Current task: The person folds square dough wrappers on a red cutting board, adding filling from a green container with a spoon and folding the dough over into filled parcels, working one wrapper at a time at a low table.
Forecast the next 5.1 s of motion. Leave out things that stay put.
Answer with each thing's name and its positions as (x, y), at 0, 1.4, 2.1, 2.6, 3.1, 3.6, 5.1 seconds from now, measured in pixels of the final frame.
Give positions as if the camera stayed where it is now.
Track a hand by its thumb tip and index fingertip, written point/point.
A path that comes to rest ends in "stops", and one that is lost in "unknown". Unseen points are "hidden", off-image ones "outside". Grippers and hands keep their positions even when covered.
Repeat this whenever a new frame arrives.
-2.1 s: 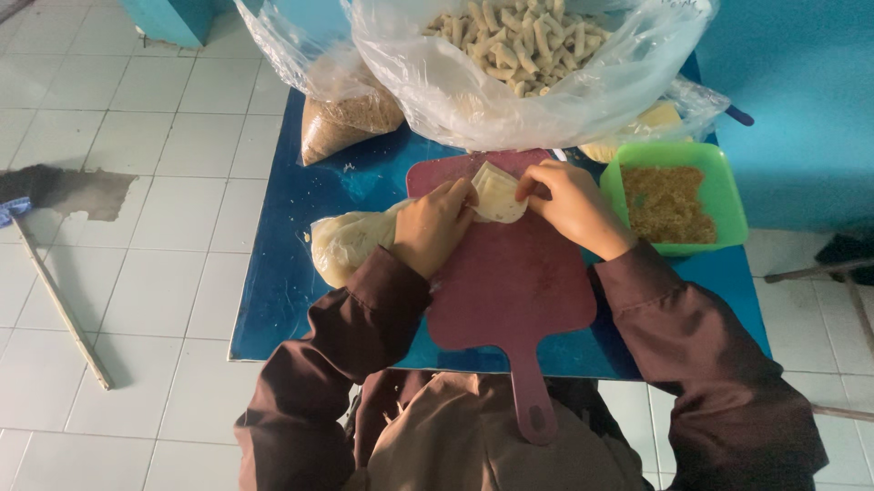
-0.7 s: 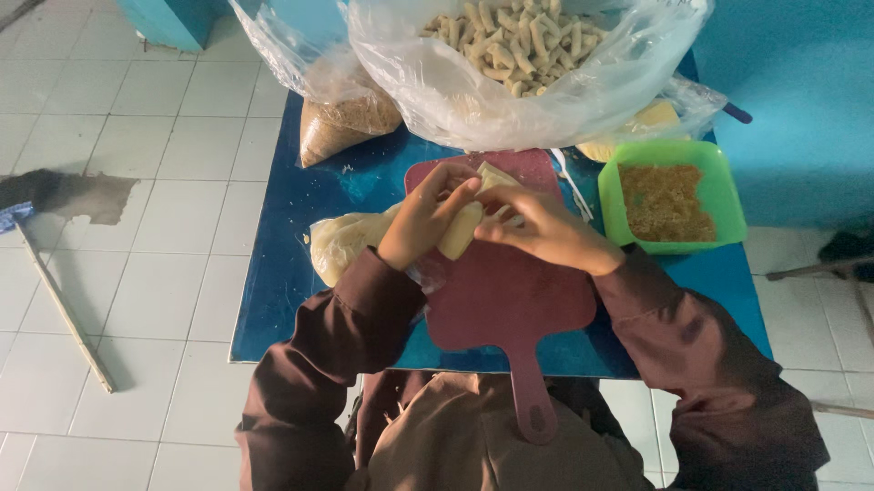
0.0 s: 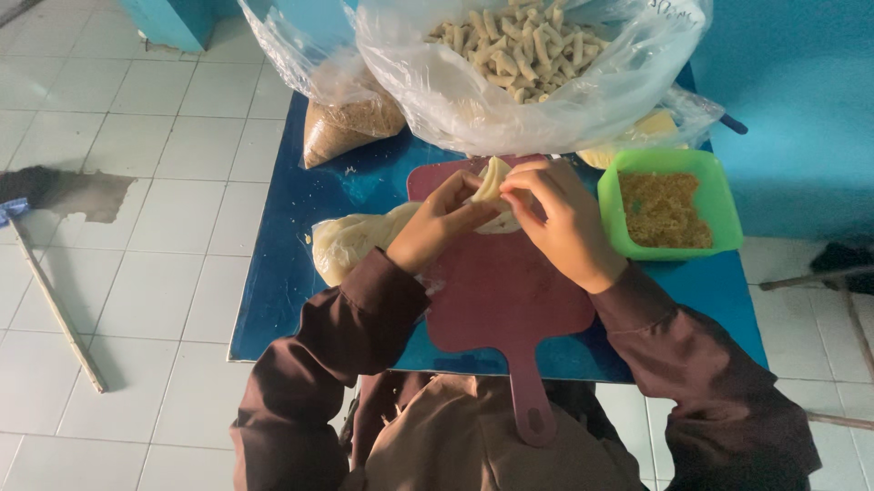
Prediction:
stack of square dough wrappers: (489, 183) (455, 202) (451, 252) (461, 268) (464, 269) (464, 254) (464, 261)
single square dough wrapper: hidden (522, 182) (498, 209) (497, 209) (498, 209) (501, 206) (496, 212)
left hand: (488, 207)/(493, 195) (434, 162)/(450, 170) (484, 212)/(489, 220) (484, 227)/(475, 202) (486, 230)/(479, 209) (481, 205)/(477, 185) (485, 209)/(470, 201)
right hand: (511, 199)/(509, 185) (562, 152)/(552, 159) (512, 201)/(508, 198) (512, 215)/(515, 190) (515, 213)/(514, 191) (515, 182)/(513, 174) (514, 215)/(510, 207)

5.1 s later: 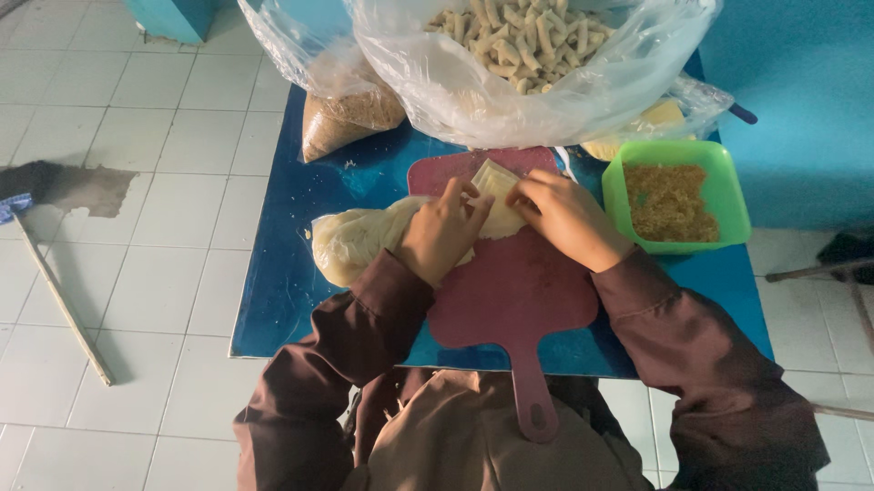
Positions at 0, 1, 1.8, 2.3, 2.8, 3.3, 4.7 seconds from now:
stack of square dough wrappers: (466, 255) (492, 180) (490, 182) (489, 180) (492, 181) (477, 179) hidden
single square dough wrapper: hidden hidden hidden hidden hidden (507, 182) (499, 208)
left hand: (488, 202)/(472, 194) (481, 189)/(488, 181) (502, 208)/(496, 177) (489, 197)/(490, 178) (500, 209)/(496, 181) (466, 186)/(475, 163) (487, 225)/(471, 187)
right hand: (517, 208)/(513, 200) (505, 203)/(509, 182) (508, 192)/(512, 186) (502, 213)/(505, 191) (512, 192)/(509, 189) (539, 159)/(532, 162) (513, 222)/(517, 195)

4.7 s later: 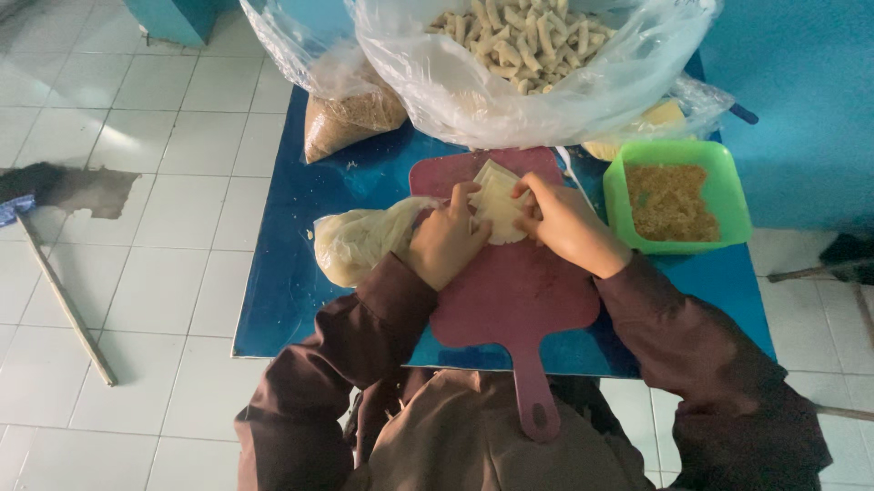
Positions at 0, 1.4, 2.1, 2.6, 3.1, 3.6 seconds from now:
stack of square dough wrappers: hidden hidden hidden (473, 234) (498, 177) (484, 178)
left hand: (488, 225)/(473, 188) (486, 219)/(482, 204) (490, 225)/(486, 213) (475, 194)/(487, 179) (472, 188)/(475, 181) (463, 174)/(465, 167)
right hand: (514, 223)/(518, 195) (522, 211)/(516, 204) (528, 220)/(521, 211) (506, 206)/(512, 195) (503, 198)/(500, 186) (538, 162)/(540, 160)

